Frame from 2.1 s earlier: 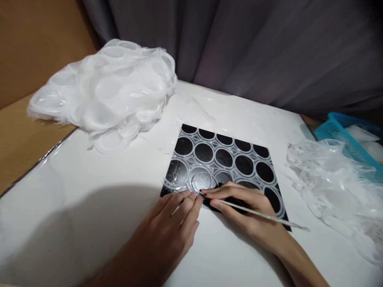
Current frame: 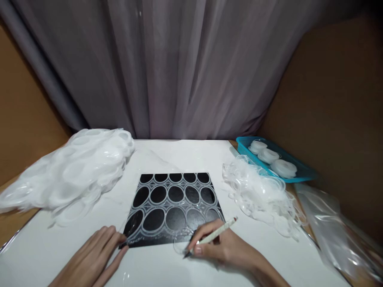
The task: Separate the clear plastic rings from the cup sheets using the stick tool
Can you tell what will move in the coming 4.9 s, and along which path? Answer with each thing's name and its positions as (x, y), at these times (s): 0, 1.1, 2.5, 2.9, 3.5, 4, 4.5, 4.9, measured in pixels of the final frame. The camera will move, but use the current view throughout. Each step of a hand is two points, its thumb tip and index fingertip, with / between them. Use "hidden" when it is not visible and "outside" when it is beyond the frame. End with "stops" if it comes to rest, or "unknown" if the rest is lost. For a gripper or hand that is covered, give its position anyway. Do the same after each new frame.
white stick tool: (212, 236) (226, 255) (278, 280) (282, 224) (255, 222) (255, 224) (246, 243) (254, 170)
clear plastic sheet of rings: (175, 203) (184, 195) (175, 214) (175, 210) stops
small bunch of clear plastic rings: (183, 242) (188, 259) (218, 271) (228, 200) (220, 207) (218, 209) (214, 204) (231, 154)
left hand: (108, 254)/(128, 245) (144, 182)/(142, 183) unknown
right hand: (194, 253)/(188, 249) (201, 266)/(194, 269) (244, 286)/(238, 286) (245, 211)/(241, 206) (229, 219)/(225, 219) (228, 222)/(224, 221) (231, 221)/(215, 206) (230, 162)/(227, 158)

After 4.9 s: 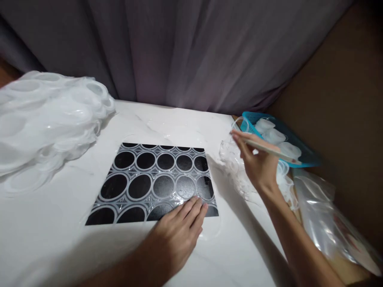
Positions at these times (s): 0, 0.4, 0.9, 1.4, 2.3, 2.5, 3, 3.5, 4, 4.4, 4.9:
white stick tool: (266, 149) (226, 195) (221, 199) (215, 239) (209, 191) (198, 193) (193, 199) (180, 240) (204, 142) (170, 191) (165, 191)
small bunch of clear plastic rings: (240, 126) (194, 184) (190, 189) (188, 188) (172, 180) (164, 184) (163, 186) (160, 185) (157, 144) (137, 179) (137, 185)
left hand: (197, 227)/(207, 206) (185, 227)/(190, 204) (185, 229)/(189, 203) (186, 233)/(191, 210) (145, 226)/(158, 205) (149, 225)/(160, 203) (148, 227)/(160, 203) (151, 228)/(158, 210) (141, 232)/(159, 206) (129, 207)/(138, 176) (132, 200)/(137, 175)
right hand: (235, 137)/(231, 132) (200, 193)/(199, 193) (195, 199)/(193, 198) (200, 209)/(182, 198) (180, 188)/(175, 181) (173, 192)/(168, 188) (169, 201)/(161, 199) (174, 206)/(152, 195) (180, 131)/(175, 122) (145, 191)/(132, 186) (139, 197)/(137, 196)

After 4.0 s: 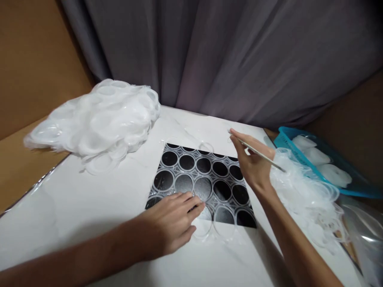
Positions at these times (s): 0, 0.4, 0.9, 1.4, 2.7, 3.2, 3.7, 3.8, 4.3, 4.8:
white stick tool: (259, 153) (226, 193) (215, 192) (211, 219) (189, 179) (178, 221) (182, 194) (182, 199) (187, 200) (242, 174)
small bunch of clear plastic rings: (207, 148) (191, 177) (186, 183) (184, 181) (161, 176) (161, 178) (157, 176) (157, 177) (155, 174) (203, 149)
left hand: (193, 225)/(209, 205) (180, 201)/(188, 174) (181, 195)/(186, 173) (183, 199)/(185, 166) (155, 196)/(167, 163) (158, 191)/(171, 160) (156, 195)/(168, 156) (157, 195)/(168, 158) (153, 202)/(169, 161) (149, 206)/(167, 163)
right hand: (233, 140)/(228, 131) (197, 189)/(188, 182) (190, 193)/(187, 193) (195, 196)/(181, 186) (166, 186)/(165, 178) (168, 199)/(151, 189) (163, 190)/(149, 187) (165, 194)/(147, 188) (175, 187)/(153, 174) (215, 166)/(211, 151)

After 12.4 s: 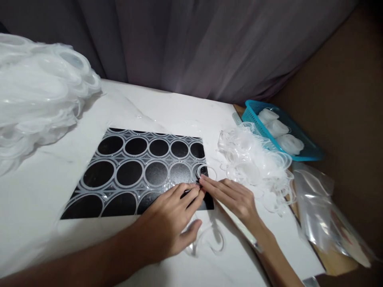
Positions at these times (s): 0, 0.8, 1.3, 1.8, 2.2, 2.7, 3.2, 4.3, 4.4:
white stick tool: (235, 221) (223, 184) (217, 189) (215, 163) (210, 169) (186, 183) (186, 189) (187, 195) (187, 194)
small bunch of clear plastic rings: (206, 174) (188, 169) (185, 174) (189, 146) (187, 145) (157, 173) (156, 174) stops
left hand: (199, 218)/(207, 193) (173, 217)/(183, 193) (172, 214)/(183, 191) (175, 217)/(185, 193) (145, 214)/(162, 187) (137, 217)/(151, 189) (138, 219)/(151, 191) stops
right hand: (217, 195)/(203, 181) (193, 181)/(188, 178) (190, 190)/(183, 187) (201, 149)/(189, 140) (186, 158)/(178, 150) (159, 185)/(155, 183) (159, 190)/(152, 189) (159, 193)/(148, 191) (159, 192)/(149, 190)

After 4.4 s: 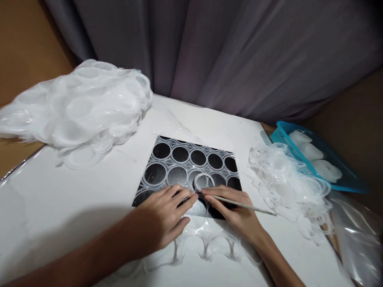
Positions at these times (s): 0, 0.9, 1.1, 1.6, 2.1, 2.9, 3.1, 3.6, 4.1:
white stick tool: (238, 204) (234, 203) (232, 209) (250, 183) (232, 184) (210, 186) (210, 192) (202, 208) (211, 179)
small bunch of clear plastic rings: (204, 183) (202, 180) (200, 179) (215, 159) (202, 159) (181, 176) (181, 177) (180, 171) (178, 171)
left hand: (188, 217)/(198, 197) (189, 220)/(198, 199) (189, 218)/(198, 198) (191, 215)/(199, 201) (179, 187)/(188, 169) (176, 192)/(179, 162) (176, 190)/(177, 160) stops
right hand: (208, 198)/(201, 195) (207, 196)/(198, 191) (209, 196)/(197, 190) (233, 163)/(225, 153) (209, 172)/(197, 166) (184, 188)/(178, 187) (184, 191)/(174, 186) (187, 190)/(171, 177) (185, 182)/(177, 177)

